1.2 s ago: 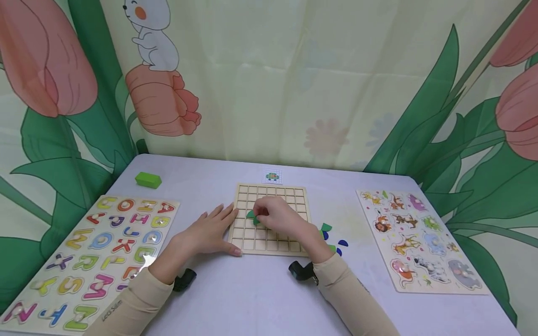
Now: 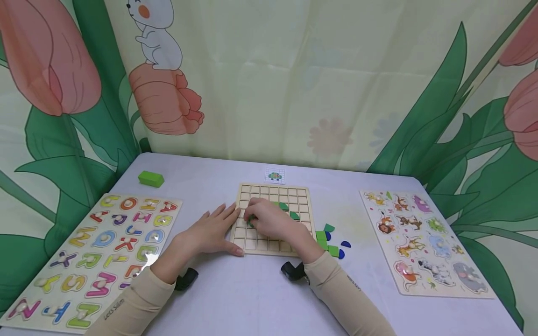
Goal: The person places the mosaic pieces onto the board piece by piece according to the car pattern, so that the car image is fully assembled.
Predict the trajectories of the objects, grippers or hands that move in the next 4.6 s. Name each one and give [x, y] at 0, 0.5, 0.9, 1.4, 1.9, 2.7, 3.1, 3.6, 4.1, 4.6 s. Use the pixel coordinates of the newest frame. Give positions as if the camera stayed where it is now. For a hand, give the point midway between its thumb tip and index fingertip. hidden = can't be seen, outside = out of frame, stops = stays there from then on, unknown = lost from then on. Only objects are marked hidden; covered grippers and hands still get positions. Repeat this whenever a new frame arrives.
right hand: [249, 224] [249, 225] [254, 223] [266, 215] [288, 213] [314, 224] [321, 231] [329, 232] [324, 234] [322, 228]

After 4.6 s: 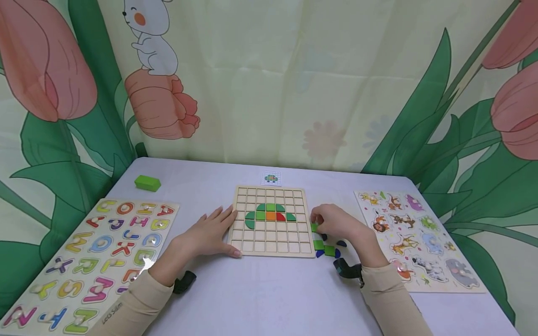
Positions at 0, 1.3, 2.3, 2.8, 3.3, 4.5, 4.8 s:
light green square tile: [314, 228] [312, 225] [278, 223] [260, 225] stops
right hand: [318, 228] [313, 228] [279, 226] [263, 228] [263, 227] [308, 221] [322, 221]

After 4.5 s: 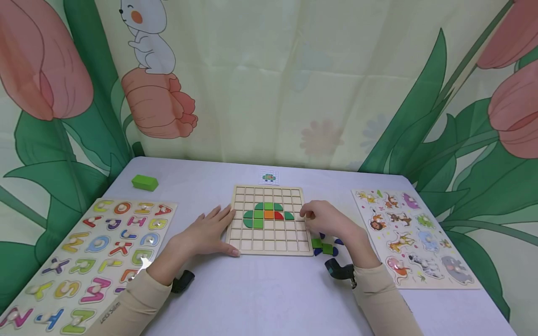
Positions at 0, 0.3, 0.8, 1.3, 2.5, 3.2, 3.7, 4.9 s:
dark green quarter-circle tile: [325, 229] [325, 229] [323, 227] [323, 223] [321, 217] [316, 218] [314, 220] hidden
right hand: [306, 220] [320, 220] [328, 227] [327, 226] [323, 222] [317, 222] [316, 222] [318, 242]

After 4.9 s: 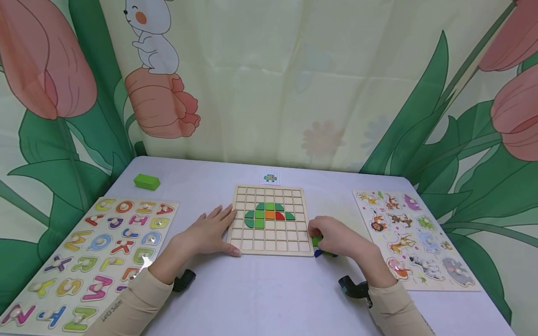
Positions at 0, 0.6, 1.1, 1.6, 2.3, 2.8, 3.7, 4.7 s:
light green square tile: [317, 241] [316, 238] [316, 235] [301, 231] [279, 229] [271, 225] stops
right hand: [319, 242] [317, 243] [318, 239] [302, 235] [281, 234] [274, 229] [270, 228] [298, 227]

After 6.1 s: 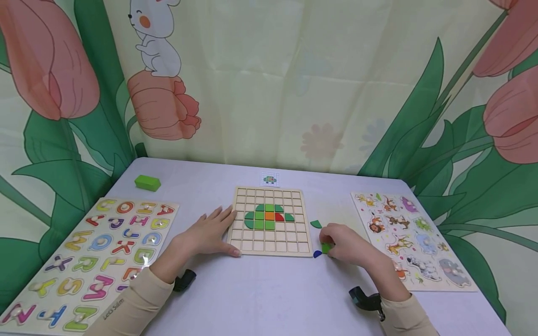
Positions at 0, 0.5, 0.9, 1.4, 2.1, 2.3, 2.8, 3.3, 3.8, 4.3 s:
light green square tile: [325, 248] [326, 248] [325, 246] [318, 242] [295, 229] [288, 228] [279, 225] stops
right hand: [328, 251] [329, 252] [327, 251] [321, 246] [297, 235] [290, 232] [282, 229] [283, 229] [283, 228] [291, 226]

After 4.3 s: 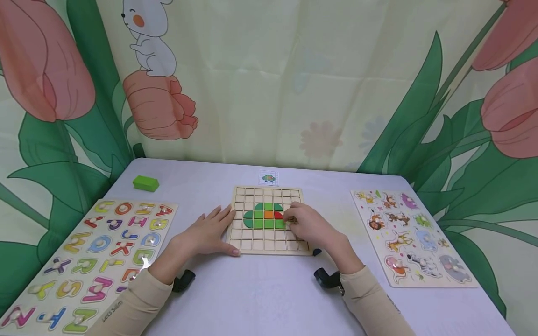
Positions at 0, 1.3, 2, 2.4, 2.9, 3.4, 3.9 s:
dark green quarter-circle tile: hidden [317, 221] [317, 219] [317, 219] [315, 222] [306, 219] [292, 221]
right hand: [290, 225] [319, 222] [320, 222] [320, 224] [320, 223] [311, 219] [297, 220]

